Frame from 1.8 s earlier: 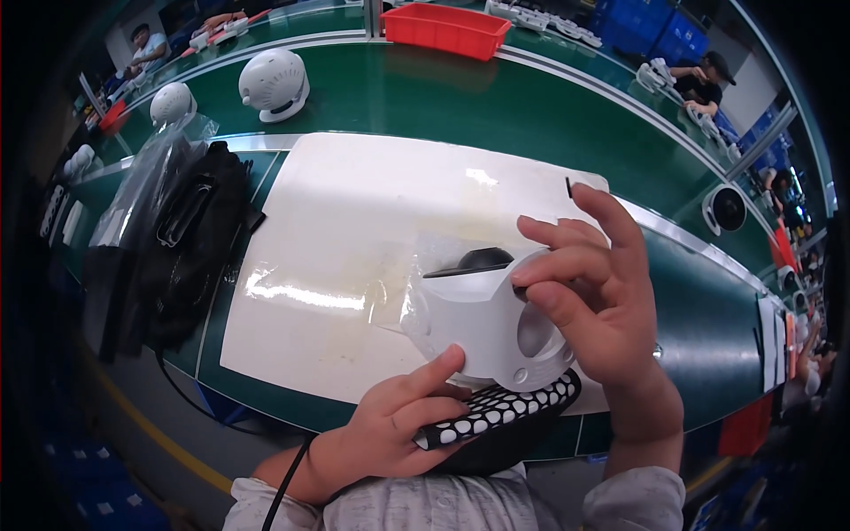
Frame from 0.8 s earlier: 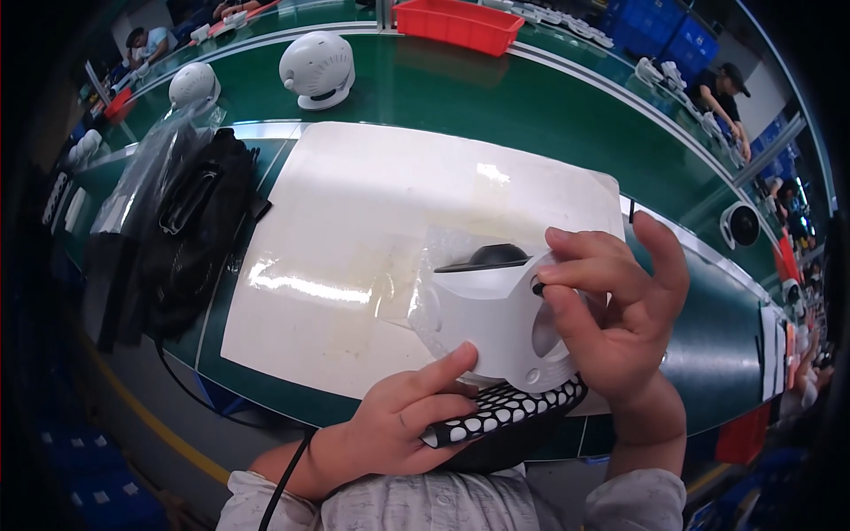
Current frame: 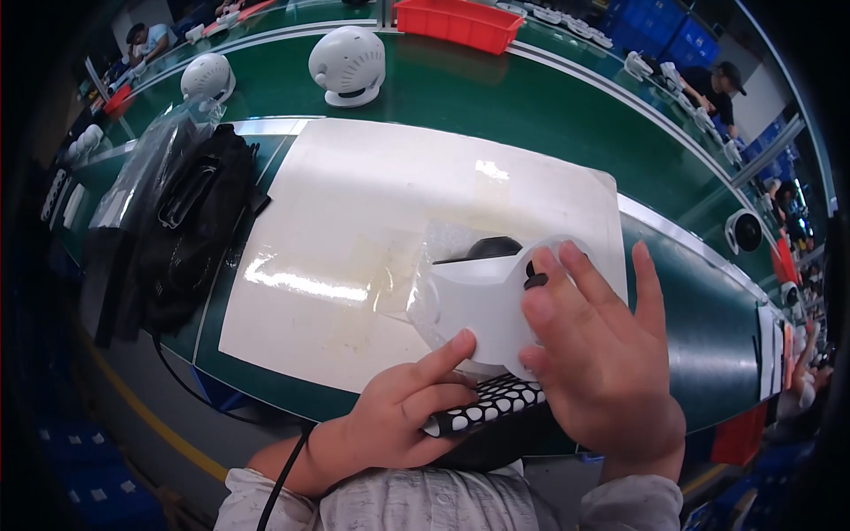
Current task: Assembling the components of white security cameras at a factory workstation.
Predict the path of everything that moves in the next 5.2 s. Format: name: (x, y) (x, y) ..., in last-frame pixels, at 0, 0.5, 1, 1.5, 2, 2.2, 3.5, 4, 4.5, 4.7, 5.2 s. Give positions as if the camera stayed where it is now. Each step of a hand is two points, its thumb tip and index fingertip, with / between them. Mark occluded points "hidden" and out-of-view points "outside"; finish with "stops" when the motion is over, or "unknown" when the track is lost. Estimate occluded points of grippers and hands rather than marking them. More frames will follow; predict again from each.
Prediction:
white round camera with ring base: (489, 303) (495, 308) (500, 309) (506, 304) (512, 302) (513, 301) (525, 307) (652, 142) (670, 212) stops
white round camera with ring base: (348, 65) (348, 65) (348, 65) (348, 65) (348, 65) (348, 65) (348, 65) (348, 65) (348, 65) (514, 74) (500, 200)
black sheet of adhesive foot pads: (489, 412) (488, 427) (484, 422) (479, 417) (493, 411) (502, 411) (506, 406) (476, 387) (472, 373) (469, 364) (477, 390)
left hand: (466, 422)/(467, 396) (467, 439)/(461, 413) (465, 427)/(463, 401) (461, 424)/(460, 395) (467, 425)/(462, 395) (472, 425)/(465, 395) (465, 411)/(458, 390) (429, 409)/(432, 387) (412, 395)/(425, 372) (420, 383)/(429, 361) (438, 405)/(430, 392)
right hand: (541, 347)/(537, 290) (545, 379)/(551, 369) (549, 379)/(537, 368) (528, 422)/(541, 369) (526, 422)/(534, 443) (536, 419)/(548, 452) (576, 289)/(578, 250) (631, 162)/(633, 156) (563, 144)/(562, 136) (521, 128)/(524, 118) (608, 195)/(600, 179)

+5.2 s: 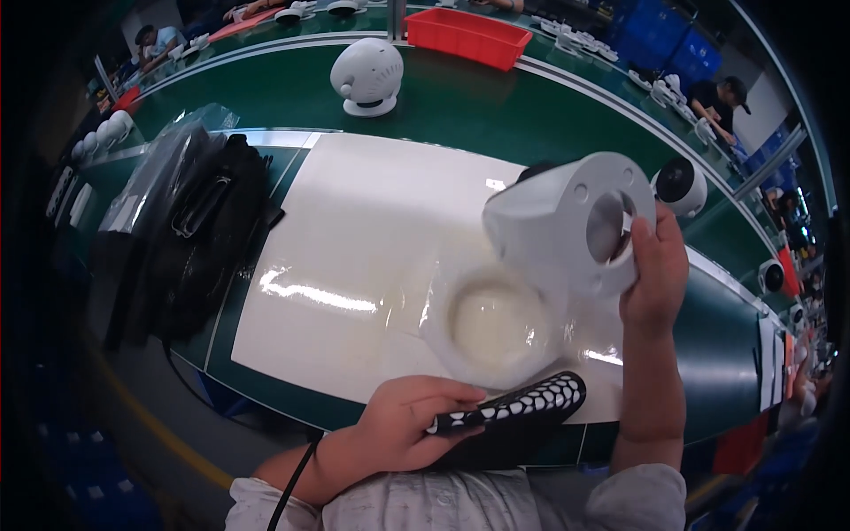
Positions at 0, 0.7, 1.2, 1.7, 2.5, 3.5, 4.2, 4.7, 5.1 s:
white round camera with ring base: (568, 223) (528, 306) (528, 306) (528, 306) (525, 310) (515, 306) (511, 303) (526, 304) (530, 303)
black sheet of adhesive foot pads: (511, 412) (478, 440) (492, 419) (471, 413) (534, 401) hidden (522, 397) (530, 393) (538, 391)
left hand: (472, 429)/(465, 416) (482, 436)/(484, 424) (473, 425)/(470, 415) (477, 413)/(471, 399) (495, 417)/(488, 399) unknown
right hand: (634, 216)/(625, 200) (509, 439)/(512, 431) (515, 454)/(524, 469) (483, 438)/(490, 436) (590, 274)/(621, 182) (555, 321)/(575, 259) (562, 310)/(560, 259) (580, 329)/(600, 295) (596, 327)/(597, 319)

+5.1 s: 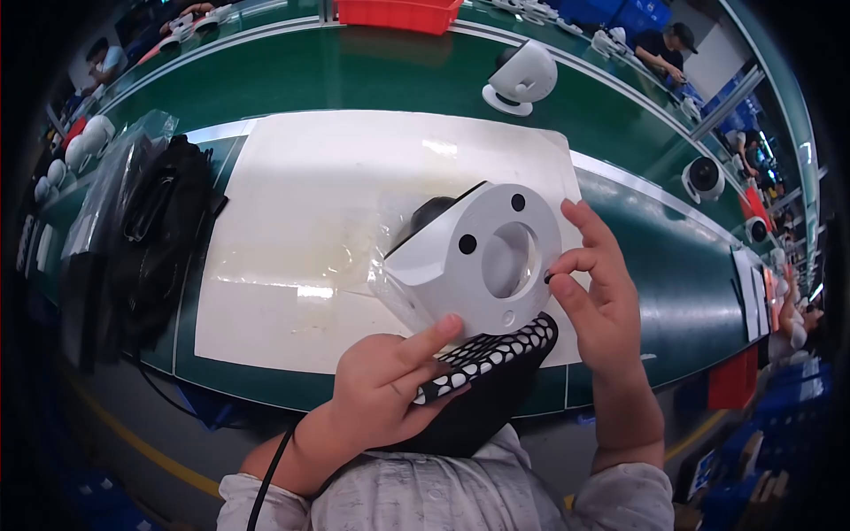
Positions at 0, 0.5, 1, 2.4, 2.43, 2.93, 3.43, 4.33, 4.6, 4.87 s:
white round camera with ring base: (473, 260) (479, 265) (490, 262) (471, 258) (472, 260) (493, 65) (555, 93) stops
white round camera with ring base: (522, 77) (522, 77) (522, 77) (522, 77) (522, 77) (522, 77) (522, 77) (451, 242) (431, 242) (431, 242)
black sheet of adhesive foot pads: (491, 365) (493, 374) (474, 377) (468, 381) (472, 377) (471, 375) (452, 369) (446, 375) (435, 371) (420, 357)
left hand: (452, 383)/(441, 368) (454, 394)/(434, 380) (440, 394)/(423, 376) (446, 385)/(433, 367) (446, 385)/(431, 367) (425, 403)/(413, 383) (399, 401)/(396, 376) (409, 393)/(387, 380) (393, 389)/(378, 367) (397, 375)/(379, 335)
right hand: (555, 281)/(556, 271) (563, 343)/(581, 280) (548, 376)/(573, 349) (523, 335)/(530, 307) (526, 329)/(537, 294) (513, 93)/(517, 92) (543, 127)/(552, 121) (517, 196)/(500, 184) (516, 320)/(546, 246) (472, 365)/(489, 333)

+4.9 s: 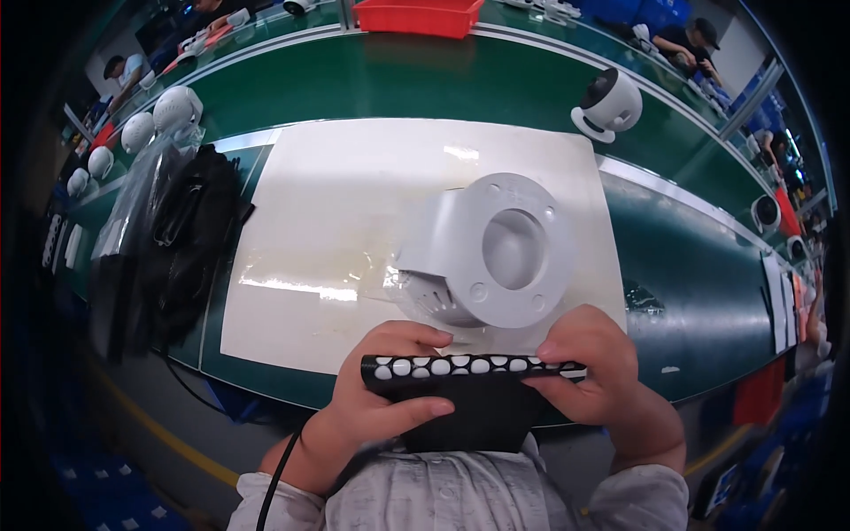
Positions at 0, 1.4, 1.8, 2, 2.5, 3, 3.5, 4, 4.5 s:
white round camera with ring base: (486, 252) (486, 252) (486, 252) (468, 264) (475, 275) (470, 268) (469, 259) (489, 256) (494, 257)
black sheet of adhesive foot pads: (471, 377) (459, 369) (465, 376) (478, 377) (490, 357) (491, 355) (477, 358) (462, 359) (465, 357)
left hand: (446, 395)/(428, 354) (439, 391)/(420, 379) (430, 389)/(410, 373) (433, 385)/(427, 369) (443, 366)/(437, 351) (450, 366)/(443, 347) (441, 362)/(440, 342) (445, 354)/(436, 337) (447, 354)/(433, 337)
right hand: (523, 384)/(544, 353) (498, 427)/(516, 430) (550, 210)/(583, 121) (552, 224)/(585, 112) (533, 255)/(554, 149) (500, 200)/(497, 110) (477, 284)/(493, 275) (478, 324)/(481, 294) (514, 312)/(526, 304)

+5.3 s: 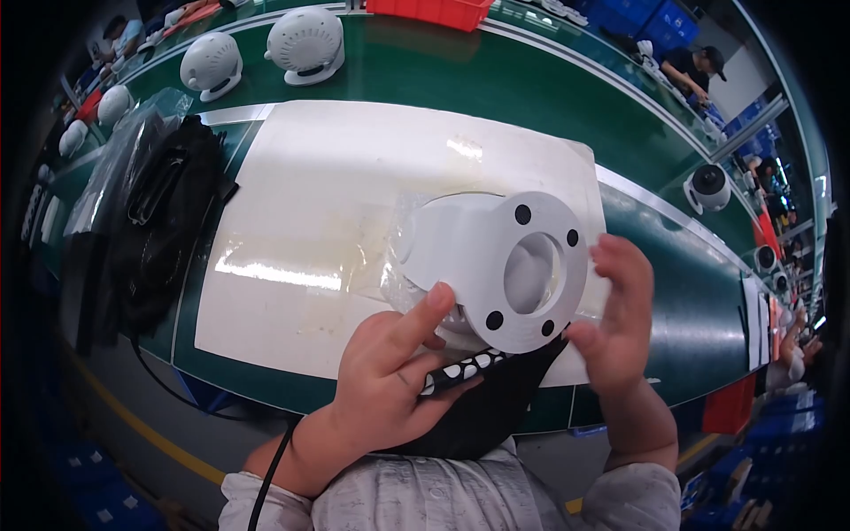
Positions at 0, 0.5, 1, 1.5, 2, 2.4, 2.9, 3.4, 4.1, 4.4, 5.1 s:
white round camera with ring base: (494, 269) (563, 101) (630, 123) stops
white round camera with ring base: (307, 45) (307, 45) (307, 45) (351, 36) (467, 255) (484, 278) stops
black sheet of adhesive foot pads: (491, 382) (457, 387) (408, 388) (382, 377) (437, 419) (444, 390) (449, 399) (455, 406) (477, 412) (479, 397) (482, 394)
left hand: (460, 376)/(450, 359) (415, 410)/(403, 389) (356, 415)/(362, 391) (347, 402)/(338, 379) (395, 434)/(378, 418) (415, 408)/(402, 386) (416, 407)/(407, 391) (423, 408)/(405, 408) (435, 415)/(435, 404) (443, 407)/(446, 389) (442, 402)/(447, 387)
right hand: (561, 324)/(567, 278) (568, 113)/(565, 109) (505, 110)/(502, 106) (369, 80)/(379, 68) (586, 225)/(566, 221) (494, 423)/(511, 354) (503, 399)/(517, 377) (501, 399)/(519, 386) (572, 330)/(658, 268) (557, 254)/(627, 146) (551, 269)/(639, 175)

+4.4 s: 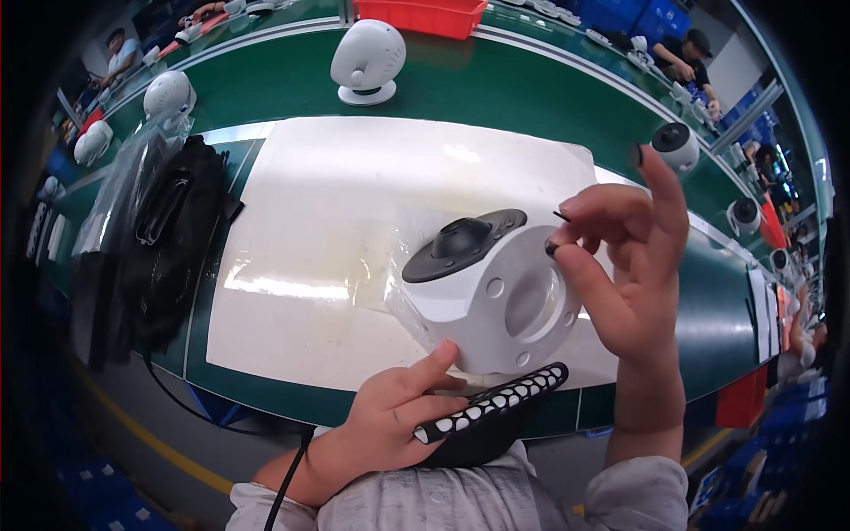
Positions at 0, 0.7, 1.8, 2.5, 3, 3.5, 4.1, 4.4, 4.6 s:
white round camera with ring base: (489, 292) (490, 288) (482, 280) (486, 275) (488, 269) (489, 270) (491, 272) stops
black sheet of adhesive foot pads: (494, 409) (497, 406) (494, 400) (489, 388) (483, 389) (484, 392) (493, 391) stops
left hand: (457, 421)/(459, 402) (456, 415)/(461, 400) (457, 409)/(460, 391) (451, 399)/(455, 380) (454, 395)/(458, 372) stops
right hand: (568, 258)/(632, 139) (563, 273)/(647, 167) (512, 294)/(541, 211) (546, 320)/(552, 295) (526, 344)/(527, 321) (517, 394)/(537, 321) (545, 358)/(557, 350) (566, 306)/(570, 291) (574, 323)/(580, 292)

